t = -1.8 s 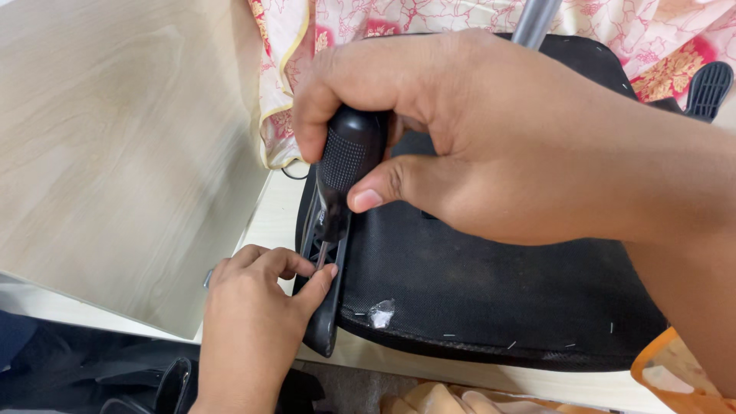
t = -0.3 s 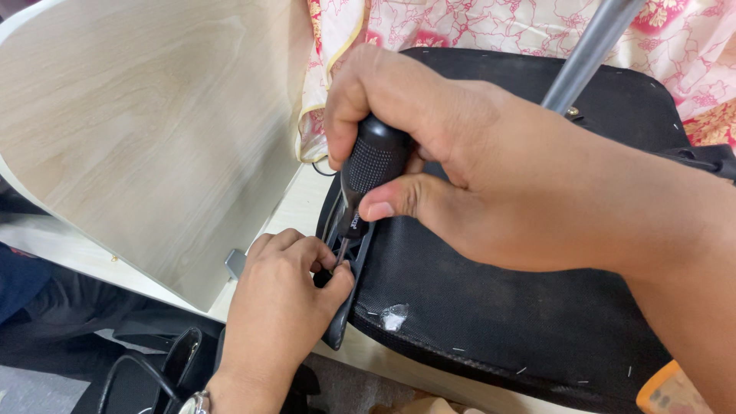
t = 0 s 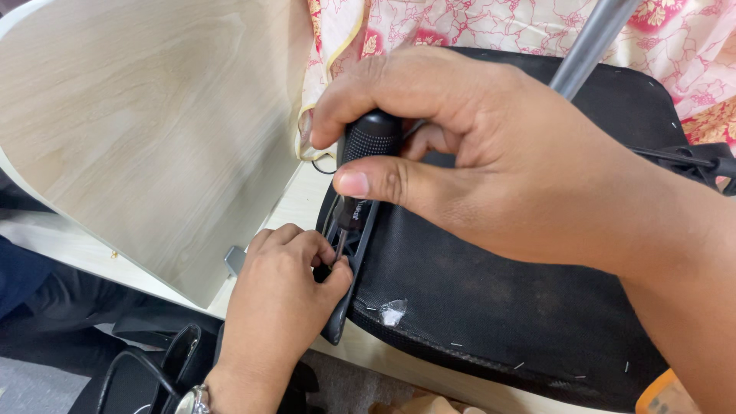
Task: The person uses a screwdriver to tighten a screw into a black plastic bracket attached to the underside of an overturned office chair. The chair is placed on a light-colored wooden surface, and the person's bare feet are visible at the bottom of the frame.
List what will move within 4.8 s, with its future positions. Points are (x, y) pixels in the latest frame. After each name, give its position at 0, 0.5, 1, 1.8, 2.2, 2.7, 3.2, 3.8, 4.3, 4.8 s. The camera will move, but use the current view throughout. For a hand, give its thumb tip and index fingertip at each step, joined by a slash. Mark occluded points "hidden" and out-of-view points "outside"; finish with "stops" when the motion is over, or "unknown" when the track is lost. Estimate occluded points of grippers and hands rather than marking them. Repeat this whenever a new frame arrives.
black-handled screwdriver: (368, 155) (364, 167) (359, 200) (379, 139) (370, 184) (370, 207) (377, 206) (372, 177) (392, 178) (364, 204)
left hand: (343, 264)/(326, 259) (346, 267)/(330, 261) (348, 264)/(329, 267) (352, 270)/(329, 277) (347, 265)/(324, 272) (360, 258)/(339, 244) (358, 251)/(347, 239) (368, 278)/(342, 229) (353, 268)/(333, 261) (347, 259)/(335, 261)
right hand: (344, 190)/(318, 140) (370, 191)/(334, 120) (356, 175)/(356, 138) (402, 192)/(385, 176) (351, 141)/(374, 100) (384, 162)/(377, 161) (413, 157)/(405, 148) (406, 173)/(383, 121) (419, 149)/(402, 114) (388, 138)/(388, 123)

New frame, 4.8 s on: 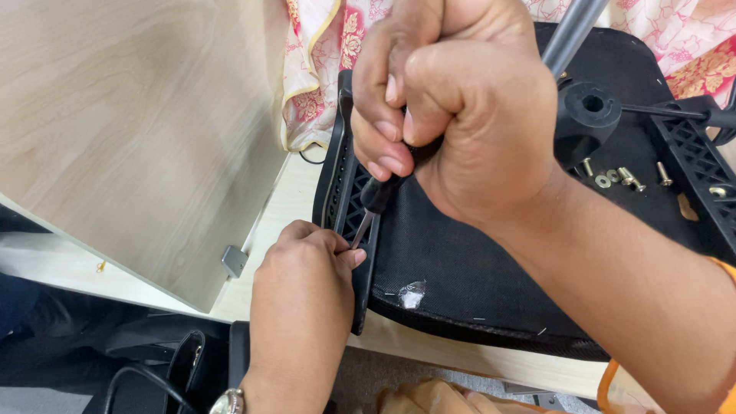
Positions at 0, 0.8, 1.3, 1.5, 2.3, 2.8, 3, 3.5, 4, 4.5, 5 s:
black-handled screwdriver: (389, 184) (374, 180) (354, 190) (391, 166) (359, 161) (353, 152) (359, 143) (364, 139) (354, 153) (348, 158) (393, 169)
right hand: (410, 109)/(412, 90) (282, 129)/(373, 94) (281, 62)/(323, 130) (346, 58)/(385, 138) (349, 89)/(328, 136) (327, 67)/(329, 99) (350, 53)/(314, 72) outside/(334, 112) (320, 9)/(342, 127) outside/(321, 133) (361, 30)/(370, 183)

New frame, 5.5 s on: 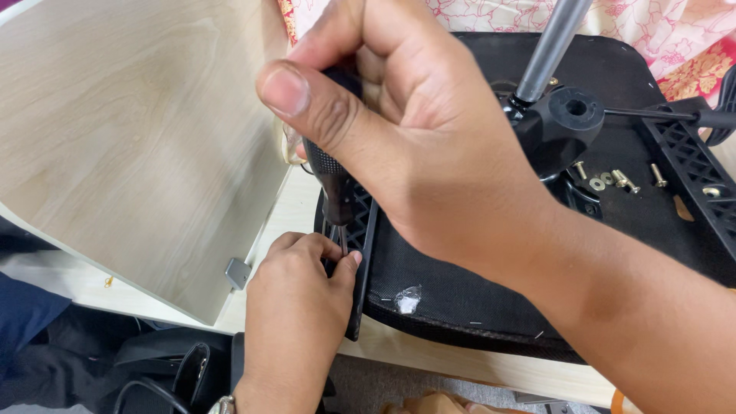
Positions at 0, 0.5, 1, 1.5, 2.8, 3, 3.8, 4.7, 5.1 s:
black-handled screwdriver: (330, 170) (332, 163) (357, 193) (375, 205) (411, 197) (425, 184) (403, 173) (384, 198) (414, 203)
left hand: (355, 256)/(335, 258) (359, 256)/(337, 258) (358, 250)/(336, 240) (359, 261)/(337, 246) (353, 264)/(335, 256) stops
right hand: (288, 99)/(307, 97) (324, 97)/(310, 124) (334, 83)/(351, 196) (345, 23)/(390, 144) (425, 77)/(405, 158) (458, 34)/(431, 143) (404, 36)/(398, 114) (319, 100)/(377, 141) (364, 91)/(408, 176)

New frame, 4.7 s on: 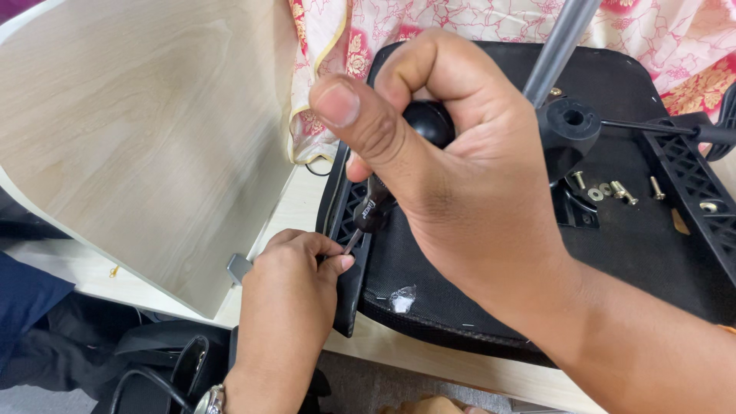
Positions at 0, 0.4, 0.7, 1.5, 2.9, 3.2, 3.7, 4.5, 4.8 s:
black-handled screwdriver: (382, 193) (411, 199) (404, 160) (390, 172) (374, 201) (381, 195) (379, 212) (393, 175) (376, 187)
left hand: (348, 258)/(335, 249) (349, 259)/(334, 250) (348, 260)/(334, 253) (366, 255)/(340, 246) (363, 242)/(358, 232) (360, 257)/(346, 239) (358, 257)/(359, 240) (372, 270)/(338, 245) (372, 285)/(340, 234)
right hand: (321, 96)/(378, 138) (365, 89)/(406, 173) (409, 30)/(397, 99) (366, 82)/(371, 116) (323, 107)/(381, 140) (338, 78)/(402, 127) (405, 15)/(444, 173) (353, 84)/(401, 113) (370, 56)/(371, 159)

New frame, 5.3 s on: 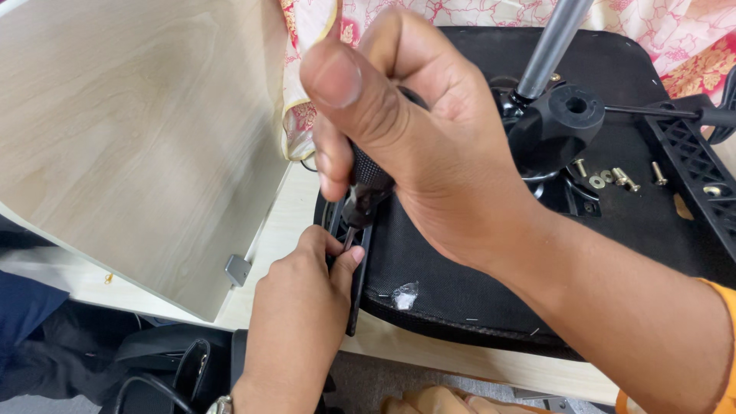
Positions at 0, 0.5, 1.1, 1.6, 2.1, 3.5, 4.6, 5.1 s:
black-handled screwdriver: (370, 175) (361, 181) (357, 209) (373, 169) (382, 171) (410, 185) (410, 199) (442, 167)
right hand: (348, 88)/(372, 132) (330, 56)/(334, 181) (329, 80)/(336, 154) outside/(362, 151) (407, 62)/(346, 140) (441, 51)/(408, 151) (378, 97)/(412, 163) (360, 172)/(393, 190)

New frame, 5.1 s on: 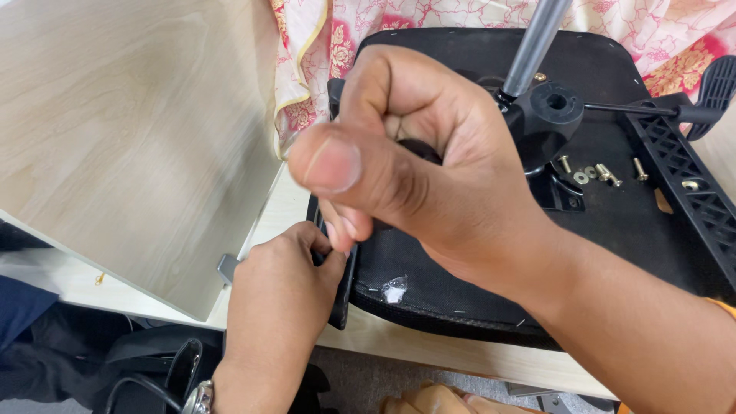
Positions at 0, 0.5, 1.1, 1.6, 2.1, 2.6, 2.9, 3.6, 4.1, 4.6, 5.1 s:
black-handled screwdriver: (416, 154) (398, 148) (391, 182) (350, 153) (324, 169) (368, 150) (390, 139) (378, 159) (362, 158) (373, 161) (360, 154)
right hand: (334, 156)/(372, 179) (338, 165)/(417, 146) (346, 227)/(379, 181) (314, 203)/(311, 114) (301, 227)/(258, 144) (342, 191)/(339, 146) (373, 177)/(384, 131) (371, 201)/(375, 153) (362, 147)/(340, 63) (385, 181)/(361, 125) (349, 190)/(344, 118)

